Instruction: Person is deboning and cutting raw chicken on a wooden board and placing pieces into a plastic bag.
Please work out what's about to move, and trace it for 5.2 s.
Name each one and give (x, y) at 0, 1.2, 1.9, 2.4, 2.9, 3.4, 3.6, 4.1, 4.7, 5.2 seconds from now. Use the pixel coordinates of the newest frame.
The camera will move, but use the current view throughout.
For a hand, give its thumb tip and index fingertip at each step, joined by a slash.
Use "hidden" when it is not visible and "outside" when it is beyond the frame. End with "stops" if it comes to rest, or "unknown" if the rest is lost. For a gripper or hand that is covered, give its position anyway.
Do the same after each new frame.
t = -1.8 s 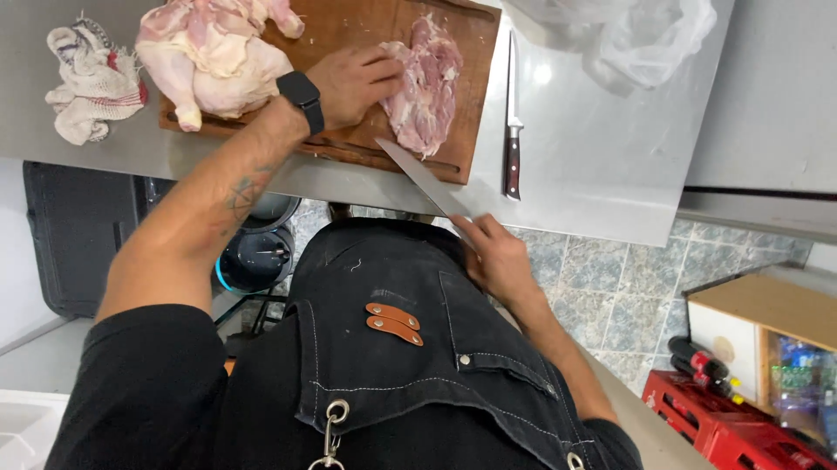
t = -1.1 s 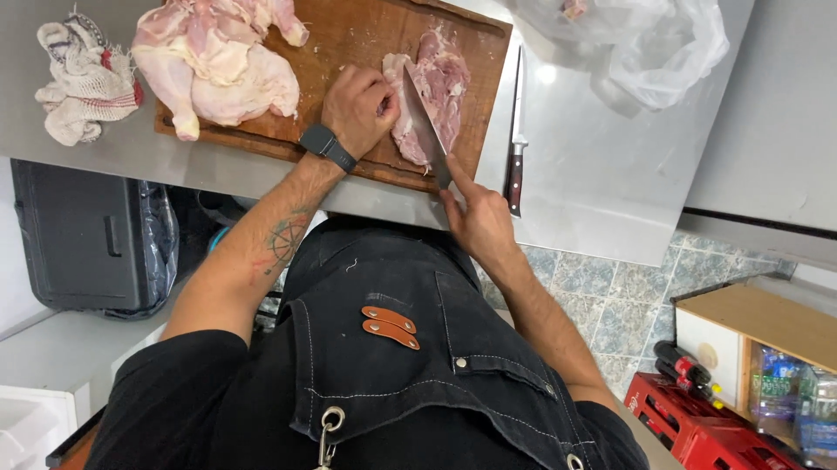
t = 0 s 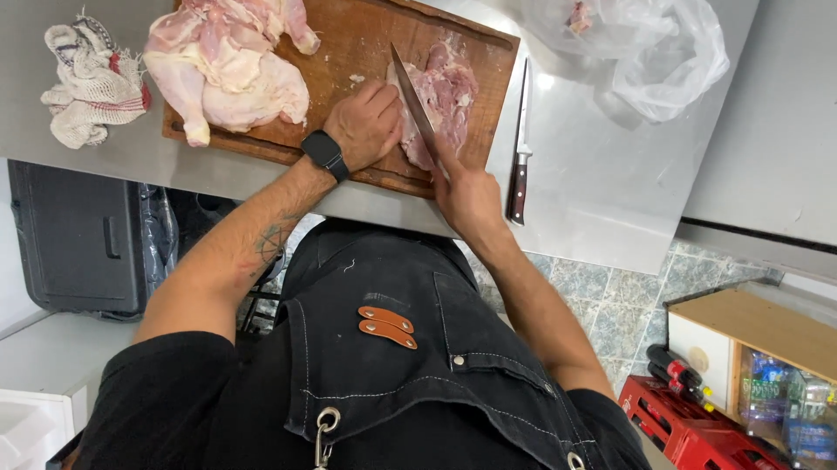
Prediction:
large white-handled knife: (428, 131) (529, 160) (536, 134) (469, 94) (473, 102) (459, 108) (458, 109) (447, 108) (402, 51) (424, 96)
boneless chicken piece: (441, 107) (435, 122) (436, 86) (415, 78) (427, 74) (431, 82) (429, 84) (426, 80) (415, 84) (420, 84)
left hand: (401, 120)/(397, 109) (453, 116)/(451, 103) (375, 81)/(363, 64) (437, 133)/(436, 122) (426, 120)/(425, 105) (413, 112)/(411, 100) (417, 106)/(414, 90) (401, 109)/(396, 83) (393, 110)/(382, 81) (393, 103)/(379, 71)
right hand: (438, 171)/(433, 133) (516, 201)/(528, 184) (526, 179)/(539, 160) (505, 140)/(492, 118) (528, 154)/(496, 120) (495, 157)/(480, 122) (501, 163)/(484, 126) (483, 156)/(468, 122) (450, 101)/(423, 55) (481, 159)/(449, 120)

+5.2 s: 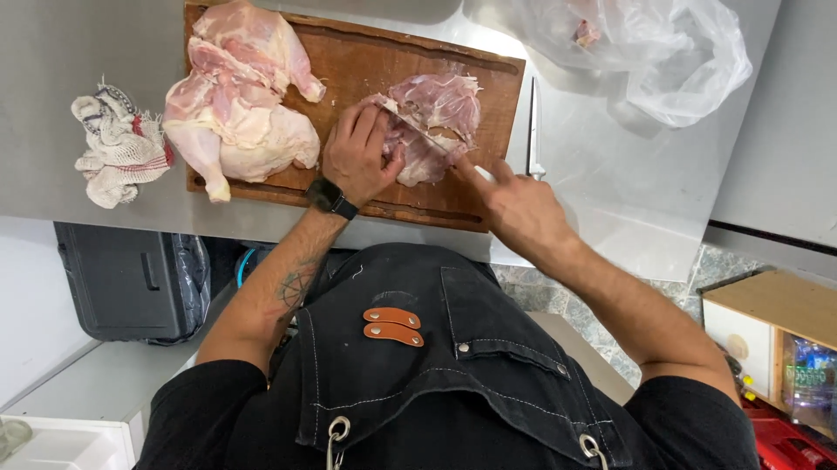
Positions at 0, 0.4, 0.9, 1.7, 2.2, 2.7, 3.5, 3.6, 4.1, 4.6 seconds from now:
large white-handled knife: (432, 141) (429, 135) (440, 146) (557, 167) (672, 226) (733, 125) outside outside outside outside
boneless chicken piece: (426, 124) (433, 122) (428, 129) (423, 152) stops
plastic bag of chicken scraps: (582, 34) (582, 34) (582, 34) (582, 34) (582, 34) outside outside outside outside outside
left hand: (402, 143)/(385, 115) (405, 139)/(388, 106) (398, 148)/(379, 122) (401, 104)/(397, 95) (557, 54)/(568, 64) outside outside outside outside outside
right hand: (492, 199)/(458, 162) (466, 191)/(442, 153) (472, 193)/(442, 155) (573, 220)/(567, 174) (658, 277)/(687, 248) (660, 152)/(671, 153) outside outside outside outside

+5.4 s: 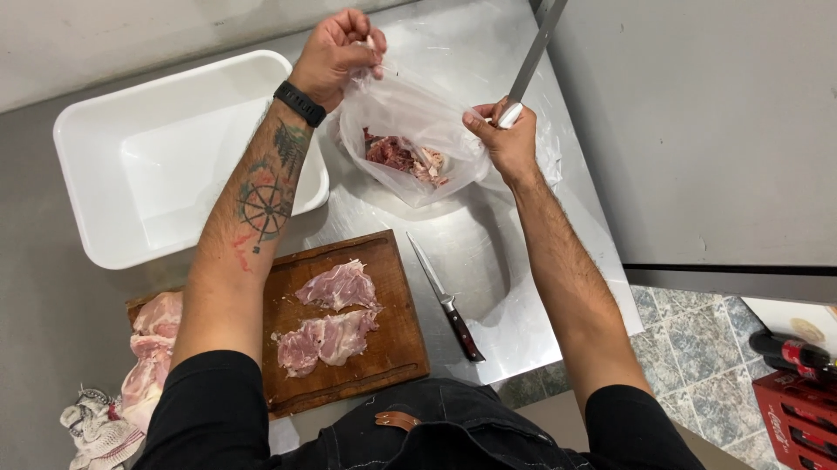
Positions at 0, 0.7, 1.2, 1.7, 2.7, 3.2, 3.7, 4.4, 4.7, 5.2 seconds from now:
large white-handled knife: (527, 72) (523, 63) (472, 120) (521, 172) (413, 370) (448, 360) (365, 388) (344, 372) (303, 350) (380, 401)
boneless chicken piece: (326, 341) (326, 341) (326, 341) (326, 341) (341, 341) (364, 351) (343, 337) (353, 331) (364, 320) (378, 321)
plastic bag of chicken scraps: (409, 141) (413, 133) (402, 143) (419, 198) stops
left hand: (382, 63)/(364, 37) (407, 130)/(406, 110) (367, 78)/(359, 78) (299, 205)/(287, 213) (320, 362)/(304, 366) (329, 364)/(313, 351) (307, 353)/(292, 362) (305, 350)/(287, 364) (299, 353)/(294, 346) (270, 371)/(263, 359)
right hand: (463, 117)/(496, 128) (488, 95)/(507, 105) (449, 148)/(458, 141) (493, 233)/(511, 225) (418, 412)/(423, 400) (443, 403)/(449, 395) (392, 428)/(381, 390) (391, 411)/(356, 377) (351, 385)/(321, 359) (446, 457)/(418, 417)

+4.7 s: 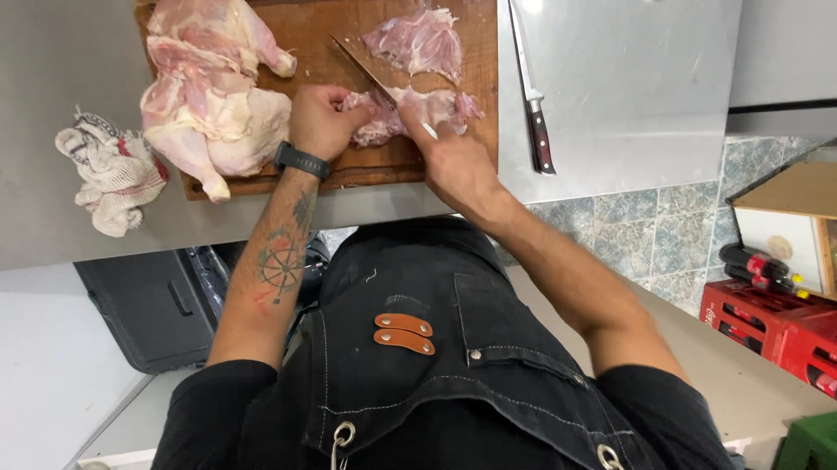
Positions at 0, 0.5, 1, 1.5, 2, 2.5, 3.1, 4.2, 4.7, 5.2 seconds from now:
large white-handled knife: (388, 98) (465, 178) (538, 183) (568, 125) (583, 155) (579, 159) (553, 152) (539, 156) (555, 159) (554, 127)
boneless chicken piece: (429, 111) (442, 118) (442, 118) (430, 70) outside outside stops
boneless chicken piece: (416, 43) (416, 43) (416, 43) (416, 43) (416, 43) (416, 43) (450, 57) (434, 87) hidden hidden
small boneless chicken piece: hidden (352, 117) (435, 118) (427, 84) hidden hidden hidden hidden hidden hidden
left hand: (369, 115)/(362, 107) (343, 118)/(334, 102) (425, 97)/(414, 72) (433, 73)/(431, 55) unknown
right hand: (438, 153)/(408, 115) (533, 240)/(508, 199) (569, 212)/(560, 191) (602, 173)/(605, 145) (597, 199)/(615, 172) (594, 200)/(612, 172) (579, 198)/(592, 168) (561, 207)/(568, 180) (577, 206)/(589, 182) (567, 176)/(582, 148)

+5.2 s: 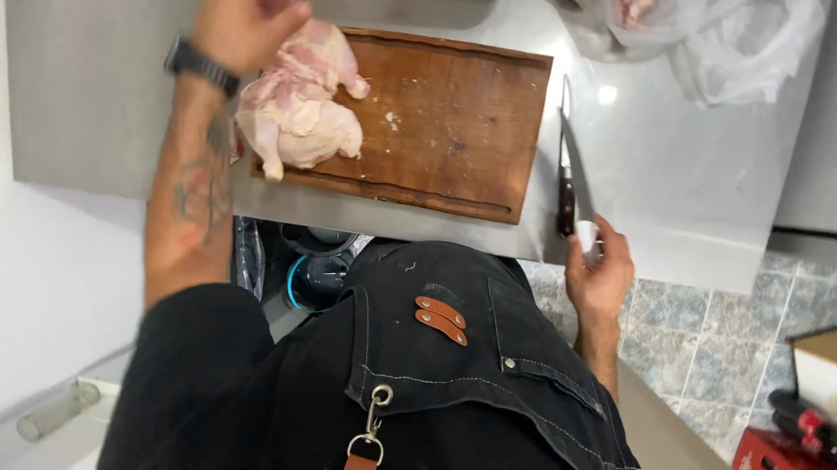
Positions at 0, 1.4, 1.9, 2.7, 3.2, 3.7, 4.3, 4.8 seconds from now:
large white-handled knife: (581, 196) (614, 170) stops
white cloth with red stripes: hidden (487, 167) (435, 109) (347, 162) (199, 111) (194, 127) stops
skin-on chicken leg quarter: (320, 57) (320, 57) (320, 57) (320, 57) (320, 57) (323, 57) (453, 109) (453, 112)
right hand: (576, 238)/(596, 217) (525, 161)/(562, 132) (535, 160)/(562, 133) (524, 165)/(548, 136) (520, 167)/(543, 139) (523, 174)/(541, 152) (481, 151)/(491, 132) (441, 139)/(461, 132)

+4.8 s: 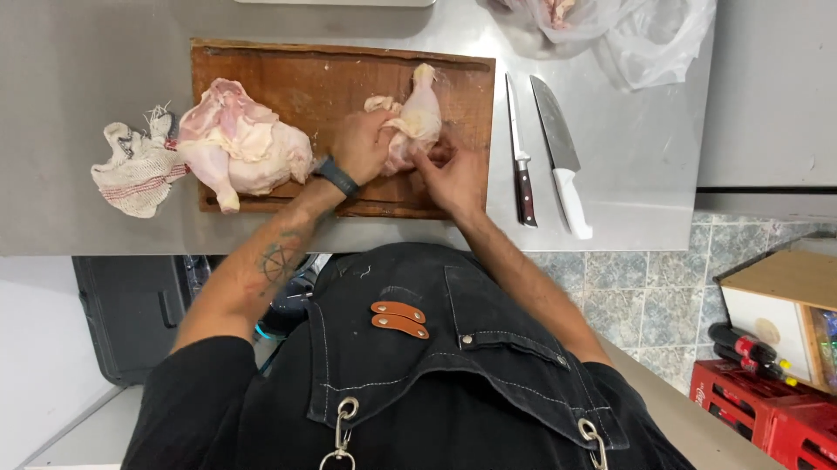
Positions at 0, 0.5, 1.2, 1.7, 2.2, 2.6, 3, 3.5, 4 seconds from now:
skin-on chicken leg quarter: (412, 123) (404, 128) (382, 132) (393, 133) (396, 123) (413, 120) (414, 134) (407, 150) (402, 159)
left hand: (392, 128)/(396, 126) (408, 124)/(391, 125) (358, 131)/(338, 111) (382, 149)/(372, 141) (410, 118)/(405, 122) (398, 131)/(393, 125) (383, 142)/(365, 147) (376, 154)/(342, 158) (365, 161)/(330, 164)
right hand: (408, 152)/(425, 142) (397, 159)/(404, 143) (414, 150)/(429, 104) (381, 153)/(390, 128) (392, 136)/(402, 107) (420, 134)/(423, 116) (416, 148)/(420, 130) (419, 166)/(420, 148) (420, 179)/(418, 164)

